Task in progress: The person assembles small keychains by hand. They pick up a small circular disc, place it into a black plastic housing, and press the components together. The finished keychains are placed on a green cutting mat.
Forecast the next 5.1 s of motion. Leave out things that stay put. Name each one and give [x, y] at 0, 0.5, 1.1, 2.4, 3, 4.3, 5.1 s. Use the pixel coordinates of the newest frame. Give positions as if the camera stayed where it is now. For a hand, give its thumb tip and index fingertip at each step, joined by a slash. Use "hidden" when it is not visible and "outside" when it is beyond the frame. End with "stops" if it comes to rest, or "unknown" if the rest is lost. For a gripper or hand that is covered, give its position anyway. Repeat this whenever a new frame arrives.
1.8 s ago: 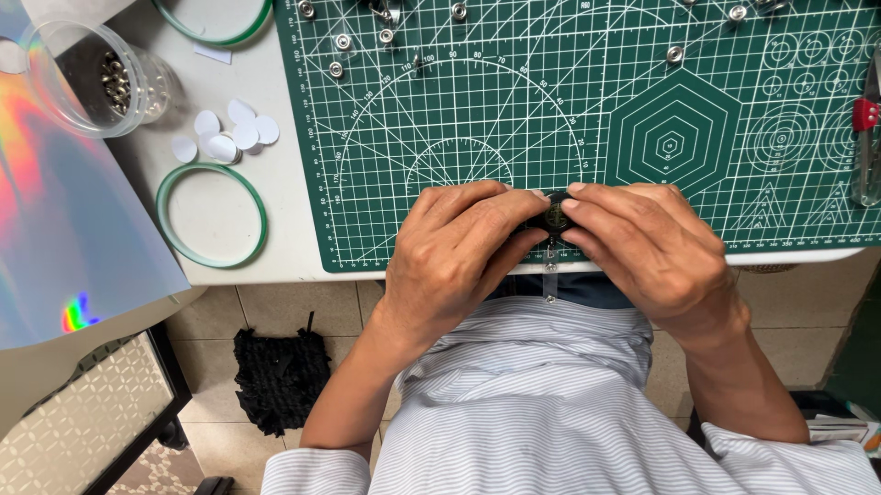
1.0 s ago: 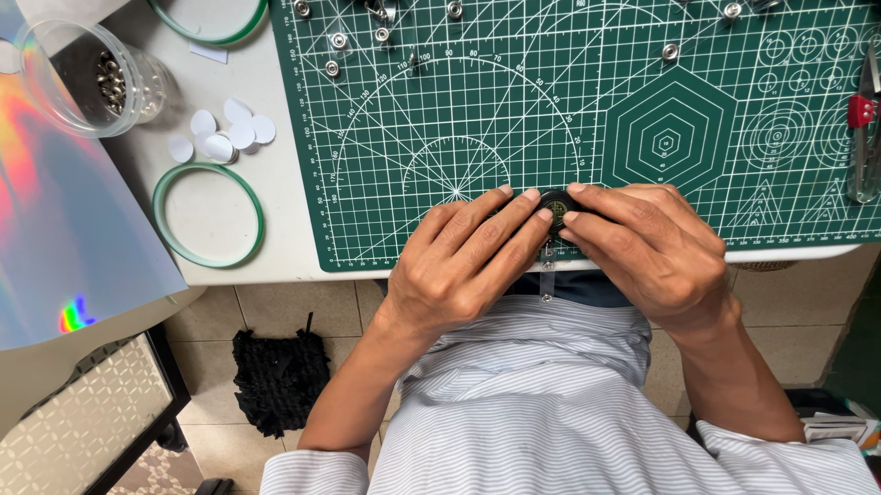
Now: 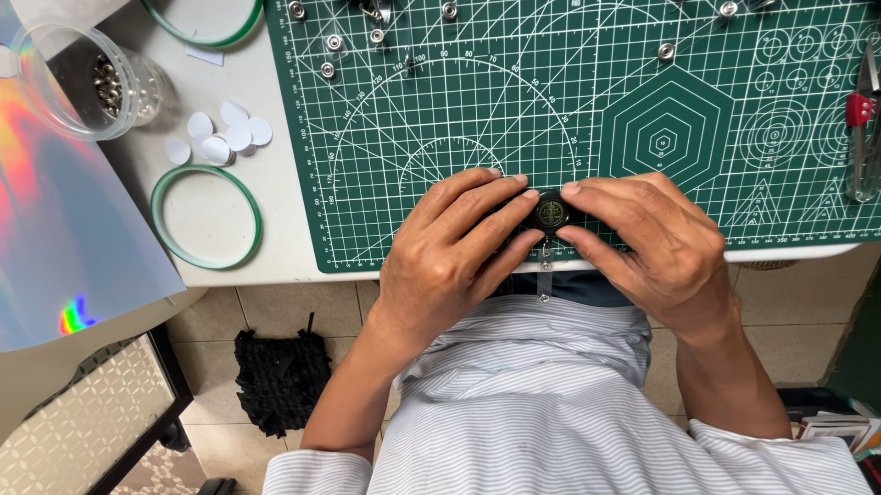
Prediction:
black badge reel with gold emblem: [552, 212] [549, 211] [551, 208] [550, 211] [578, 256] [610, 256] [584, 216]
left hand: [541, 234]/[534, 194] [539, 232]/[539, 203] [534, 238]/[549, 201] [534, 238]/[536, 213] [586, 358]/[616, 319] [615, 399]/[668, 412] [584, 282]/[589, 229]
right hand: [557, 233]/[569, 200] [558, 229]/[563, 203] [564, 235]/[560, 220] [559, 234]/[574, 202] [634, 287]/[660, 238] [658, 325]/[639, 257] [612, 265]/[621, 196]

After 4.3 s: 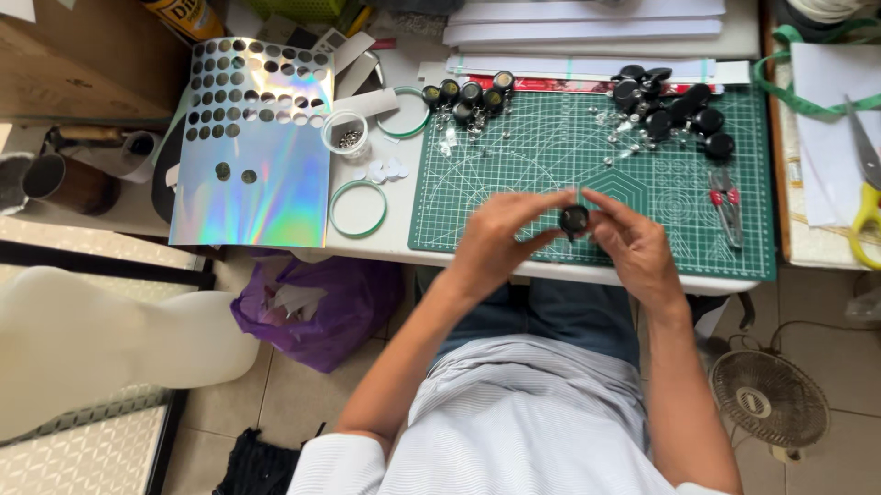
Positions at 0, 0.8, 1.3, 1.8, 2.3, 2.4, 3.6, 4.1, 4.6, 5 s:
black badge reel with gold emblem: [574, 219] [563, 213] [430, 84] [423, 81] [423, 81] [423, 81] hidden hidden hidden hidden
plain black badge reel: [659, 122] [659, 122] [659, 122] [659, 122] [649, 117] [652, 118] [577, 222] [541, 249] [518, 206] [520, 200]
left hand: [561, 235]/[573, 189] [552, 206]/[555, 180] [446, 61]/[435, 40] [528, 156]/[524, 153] [517, 156]/[511, 156] [517, 158]/[510, 157] [547, 235]/[558, 205] [525, 264]/[525, 237] [494, 200]/[491, 171] [503, 186]/[503, 165]
right hand: [595, 231]/[583, 199] [574, 221]/[576, 180] [572, 211]/[570, 186] [580, 200]/[585, 203] [631, 111]/[653, 87] [634, 115]/[655, 91] [584, 232]/[576, 194] [543, 252]/[535, 217] [526, 225]/[531, 183] [522, 214]/[532, 192]

